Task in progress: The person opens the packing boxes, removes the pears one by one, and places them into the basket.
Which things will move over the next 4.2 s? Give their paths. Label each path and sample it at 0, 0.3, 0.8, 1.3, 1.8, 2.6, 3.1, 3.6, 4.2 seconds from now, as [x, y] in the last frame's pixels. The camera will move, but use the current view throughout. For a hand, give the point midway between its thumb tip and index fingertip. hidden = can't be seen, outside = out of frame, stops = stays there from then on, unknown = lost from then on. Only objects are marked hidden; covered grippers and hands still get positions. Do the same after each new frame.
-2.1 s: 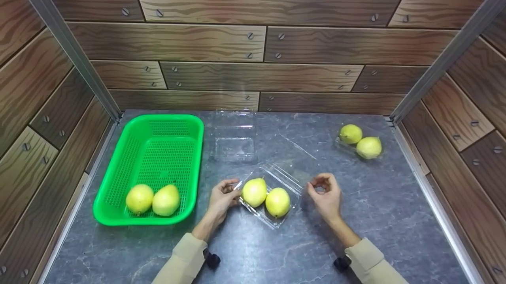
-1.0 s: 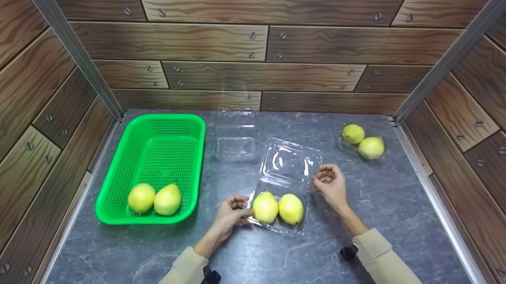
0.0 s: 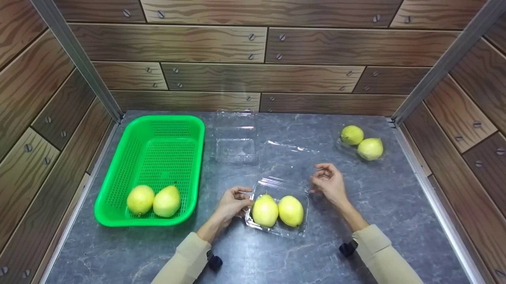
clear plastic clamshell box: [282, 187] [282, 190] [282, 199] [278, 205] [275, 203] stops
yellow pear: [265, 211] [266, 215] [269, 226] [267, 229] [263, 225] stops
yellow pear: [291, 211] [292, 213] [295, 221] [291, 223] [288, 219] stops
left hand: [260, 200] [261, 205] [262, 216] [259, 219] [256, 216] [255, 214] [254, 215] [251, 207] [267, 213]
right hand: [319, 177] [317, 177] [314, 181] [309, 184] [305, 183] [305, 188] [306, 199] [307, 204] [307, 204]

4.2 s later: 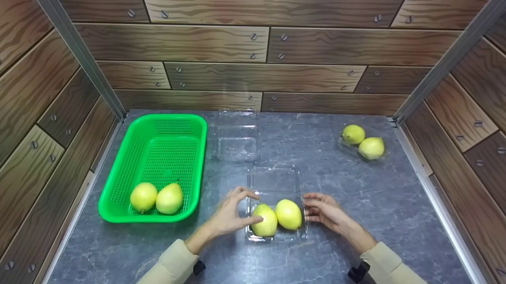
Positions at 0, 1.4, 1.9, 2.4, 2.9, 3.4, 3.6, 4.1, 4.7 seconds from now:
yellow pear: [264, 221] [267, 222] [267, 222] [267, 222] [267, 220] [268, 218] [267, 214] [247, 192] [209, 166]
left hand: [268, 211] [277, 226] [279, 227] [277, 227] [277, 225] [277, 224] [275, 219] [258, 198] [222, 172]

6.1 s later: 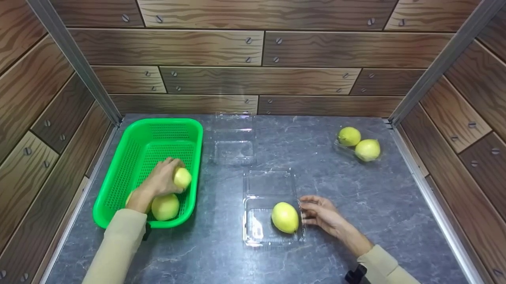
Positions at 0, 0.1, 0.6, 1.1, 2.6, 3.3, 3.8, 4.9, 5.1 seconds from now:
yellow pear: [285, 218] [285, 218] [285, 218] [285, 218] [285, 218] [288, 224] [287, 227] [258, 201] [246, 195]
left hand: [194, 181] [194, 183] [195, 182] [210, 170] [292, 217] [296, 227] [296, 231] [269, 206] [259, 200]

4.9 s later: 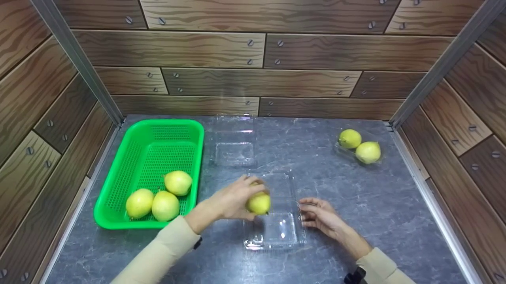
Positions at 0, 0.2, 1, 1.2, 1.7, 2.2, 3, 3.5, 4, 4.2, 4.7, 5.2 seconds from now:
yellow pear: [259, 203] [246, 196] [195, 180] [179, 176] [156, 175] [148, 177] [151, 178] [146, 178] [139, 177] stops
left hand: [270, 208] [260, 202] [209, 185] [194, 181] [171, 178] [164, 179] [164, 178] [164, 174] [181, 184] [189, 193] [200, 212] [198, 221]

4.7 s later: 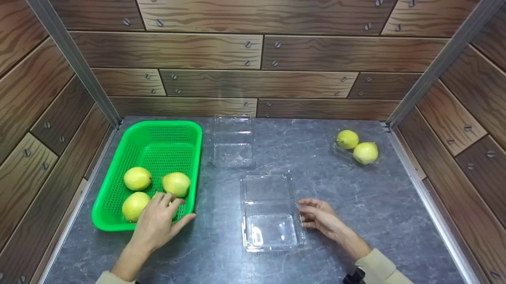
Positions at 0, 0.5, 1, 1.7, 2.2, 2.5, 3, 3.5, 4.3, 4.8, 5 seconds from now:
clear plastic clamshell box: [270, 209] [270, 209] [270, 209] [269, 208] [269, 208] [269, 208] [269, 208] [277, 207] [285, 191] [284, 179] [283, 175]
right hand: [303, 209] [303, 209] [303, 209] [307, 203] [292, 217] [280, 234] [275, 247] [282, 247] [292, 225] [292, 212] [291, 206]

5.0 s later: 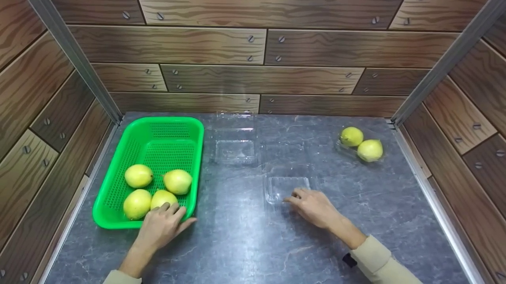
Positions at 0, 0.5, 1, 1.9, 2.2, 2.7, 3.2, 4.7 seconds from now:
clear plastic clamshell box: [286, 173] [286, 163] [284, 153] [283, 142] stops
right hand: [294, 205] [292, 191] [291, 176] [290, 162] [299, 157] [333, 154] [361, 151] [368, 158]

